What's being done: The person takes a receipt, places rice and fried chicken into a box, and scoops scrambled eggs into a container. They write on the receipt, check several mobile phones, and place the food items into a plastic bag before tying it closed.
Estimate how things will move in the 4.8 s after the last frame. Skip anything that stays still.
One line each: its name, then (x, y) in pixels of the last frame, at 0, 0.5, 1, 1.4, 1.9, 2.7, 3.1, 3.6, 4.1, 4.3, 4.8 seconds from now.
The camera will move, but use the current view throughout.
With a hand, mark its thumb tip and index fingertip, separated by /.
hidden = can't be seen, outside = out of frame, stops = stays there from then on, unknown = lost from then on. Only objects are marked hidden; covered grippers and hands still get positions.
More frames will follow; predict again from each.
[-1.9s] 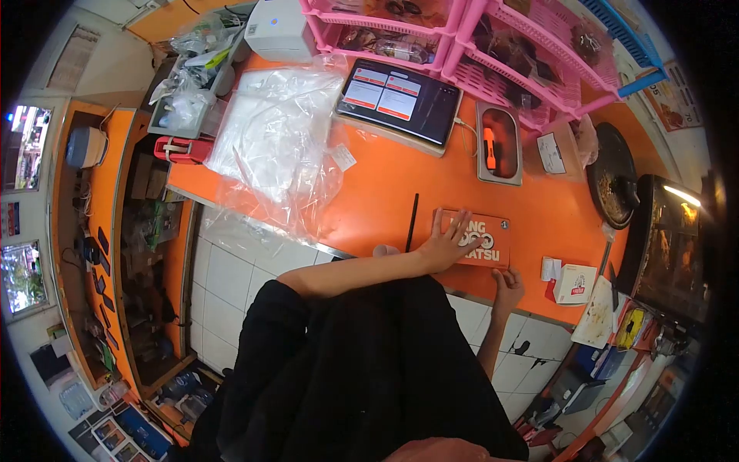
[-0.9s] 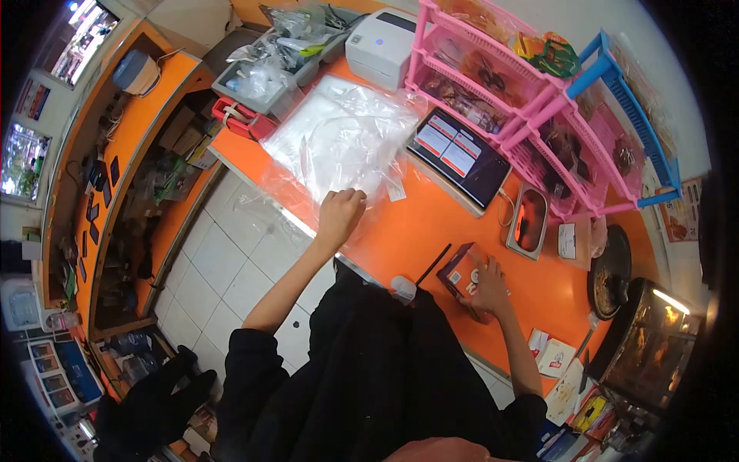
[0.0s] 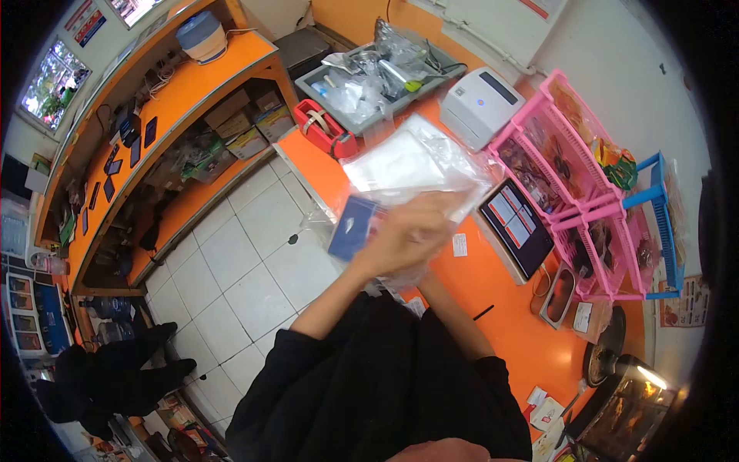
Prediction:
orange printed food box: (367, 234) (417, 263) (463, 268) (476, 288) stops
clear plastic carrier bag: (416, 225) (444, 224) (473, 254) (503, 285) (490, 271) (494, 256) (476, 283) (483, 288) (475, 284) (469, 288) (472, 277)
white paper receipt: (416, 306) (416, 306) (416, 306) (416, 306) (394, 294) (541, 273) (469, 257) (456, 262) (445, 265) (455, 272) (484, 285)
left hand: (448, 230)/(441, 235) (422, 152)/(404, 173) (460, 197)/(440, 200) (509, 220)/(503, 215) (406, 295)/(405, 288) (536, 294)/(528, 284) (494, 274)/(495, 251) (492, 302)/(496, 261) (464, 281)/(459, 256) (449, 278)/(453, 248) (462, 312)/(477, 280)
right hand: (369, 260)/(397, 211) (410, 285)/(411, 247) (455, 311)/(455, 294) (555, 327)/(558, 317) (419, 299)/(419, 292) (559, 273)/(560, 265) (504, 255)/(501, 251) (514, 260)/(512, 259) (478, 261)/(479, 261) (483, 267)/(483, 265) (492, 273)/(492, 268)

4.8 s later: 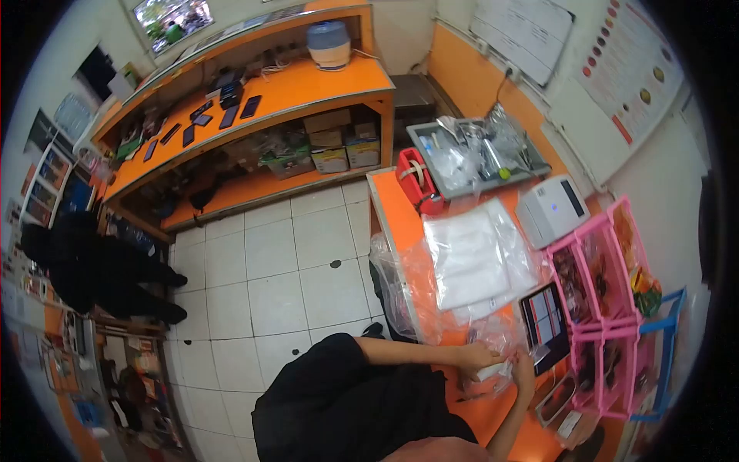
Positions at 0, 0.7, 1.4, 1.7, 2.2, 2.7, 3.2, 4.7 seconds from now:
clear plastic carrier bag: (491, 358) (496, 348) (502, 343) (504, 341) (507, 337) (504, 350) (501, 359) (484, 367)
white paper receipt: (494, 371) (508, 346) hidden hidden hidden (498, 364) (503, 364) (474, 358)
left hand: (475, 383)/(499, 360) (488, 369)/(502, 334) (495, 347)/(494, 333) (492, 351)/(491, 338) (490, 359)/(488, 350) (488, 362)/(484, 354) (488, 360)/(485, 356) (450, 354)/(448, 347)
right hand: (512, 359)/(513, 354) (504, 350)/(503, 339) (488, 317)/(492, 307) (492, 322)/(496, 311) (501, 344)/(507, 334) (503, 358)/(509, 348) (501, 372)/(507, 361) (468, 364)/(504, 353)

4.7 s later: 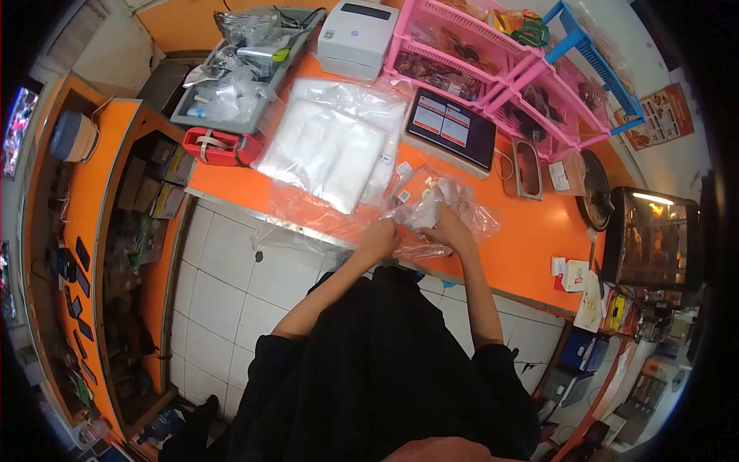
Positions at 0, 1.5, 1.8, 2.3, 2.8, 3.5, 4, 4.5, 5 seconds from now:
clear plastic carrier bag: (439, 210) (462, 201) (452, 199) (438, 204) (451, 206) (427, 207) (433, 200) (431, 205) (443, 223)
thin black tie: hidden hidden hidden hidden hidden hidden (484, 195) (447, 205) (453, 176)
left hand: (399, 236)/(391, 232) (403, 194)/(444, 127) (452, 201)/(453, 178) (447, 218)/(447, 198) (442, 209)/(435, 196) (437, 206)/(421, 201) (444, 198)/(434, 197) (446, 211)/(438, 205) (440, 212)/(442, 204)
right hand: (422, 229)/(441, 188) (465, 282)/(498, 252) (440, 205)/(457, 195) (437, 207)/(451, 188) (460, 213)/(464, 188) (515, 169)/(515, 167) (489, 193)/(485, 191) (450, 204)/(449, 203) (444, 198)/(443, 189)

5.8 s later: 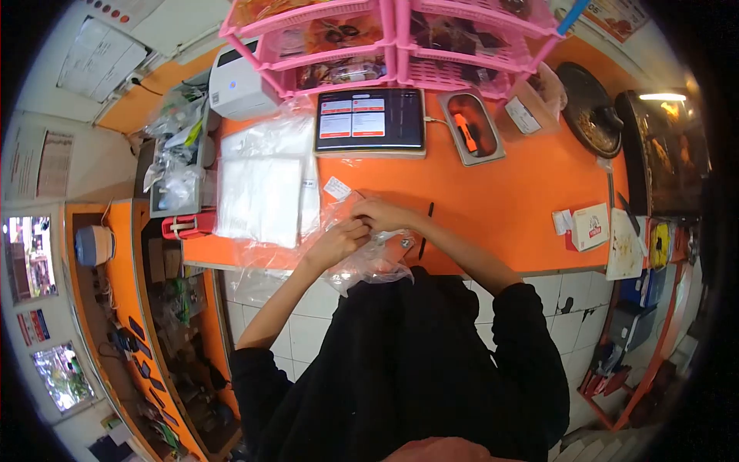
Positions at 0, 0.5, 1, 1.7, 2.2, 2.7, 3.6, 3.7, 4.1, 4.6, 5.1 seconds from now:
clear plastic carrier bag: (369, 254) (363, 243) (358, 244) (347, 219) (349, 217) (339, 221) (275, 240) (278, 245) (243, 295) hidden hidden
small clear plastic bag: hidden hidden hidden hidden hidden hidden (132, 149) (124, 160) (147, 278) (199, 387) (180, 397)
thin black tie: (361, 198) (379, 217) (375, 215) hidden hidden hidden hidden hidden hidden hidden hidden
left hand: (359, 244)/(364, 238) (372, 242)/(369, 224) (372, 248)/(369, 229) (361, 218)/(354, 206) (349, 214)/(347, 204) (342, 215)/(345, 198) (137, 151)/(145, 155) (124, 160)/(134, 166) (140, 296)/(140, 306) (222, 406)/(217, 401) (189, 410)/(190, 411)
right hand: (363, 223)/(356, 223) (378, 220)/(374, 218) (376, 219)/(371, 217) (389, 206)/(386, 199) (399, 206)/(399, 203) (362, 236)/(363, 238) (298, 252)/(294, 252) (301, 255)/(296, 256) (173, 285)/(170, 259) (210, 390)/(208, 389) (173, 364)/(174, 363)

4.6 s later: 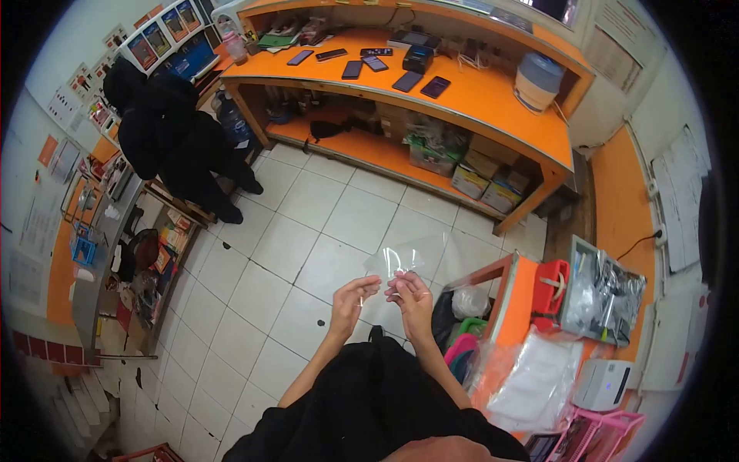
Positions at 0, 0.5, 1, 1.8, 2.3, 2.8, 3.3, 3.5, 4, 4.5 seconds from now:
small clear plastic bag: (406, 260) (362, 146) (288, 90) (317, 64) (321, 64) (326, 67) (326, 70) (327, 70) (332, 49) (348, 35)
left hand: (366, 289)/(374, 277) (337, 151)/(333, 147) (294, 86)/(289, 88) (331, 65)/(334, 66) (331, 65)/(332, 65) (334, 69)/(336, 68) (333, 72)/(335, 70) (333, 72)/(334, 70) (335, 49)/(336, 48) (346, 34)/(348, 36)
right hand: (399, 284)/(397, 273) (413, 166)/(411, 164) (377, 86)/(379, 76) (359, 59)/(366, 54) (359, 58)/(367, 53) (362, 60)/(370, 53) (366, 61)/(377, 52) (367, 64)/(379, 55) (367, 66)/(382, 59) (372, 70)/(390, 65)

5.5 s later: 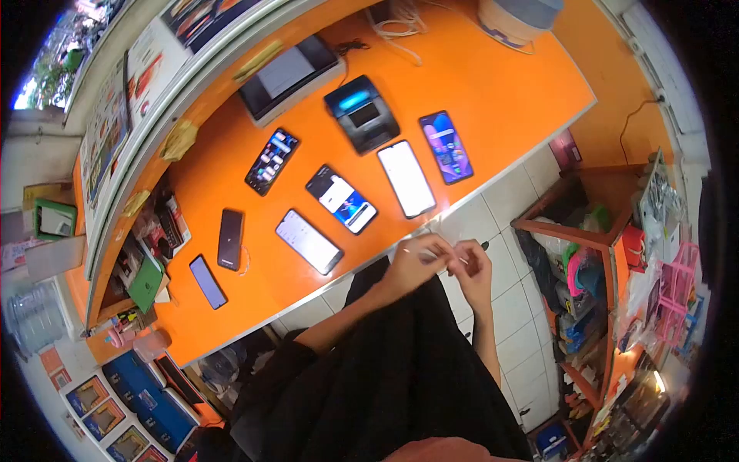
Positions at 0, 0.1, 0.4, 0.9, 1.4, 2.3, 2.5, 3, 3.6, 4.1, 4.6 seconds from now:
small clear plastic bag: (439, 240) (501, 256) (572, 301) (630, 311) (651, 314) (658, 321) (654, 318) (659, 308) (656, 302) (652, 308) (650, 308)
left hand: (449, 258)/(447, 253) (502, 277)/(500, 273) (570, 302)/(569, 300) (628, 311)/(632, 306) (651, 309)/(654, 308) (658, 317)/(663, 312) (653, 316)/(658, 312) (661, 299)/(662, 298) (655, 293)/(655, 290) (655, 300)/(651, 299) (657, 298)/(655, 297)
right hand: (456, 253)/(458, 250) (502, 275)/(504, 273) (572, 317)/(572, 320) (629, 317)/(632, 318) (652, 319)/(656, 316) (658, 321)/(662, 316) (654, 319)/(658, 313) (659, 314)/(661, 311) (657, 310)/(660, 308) (652, 312)/(655, 309) (648, 315)/(648, 312)

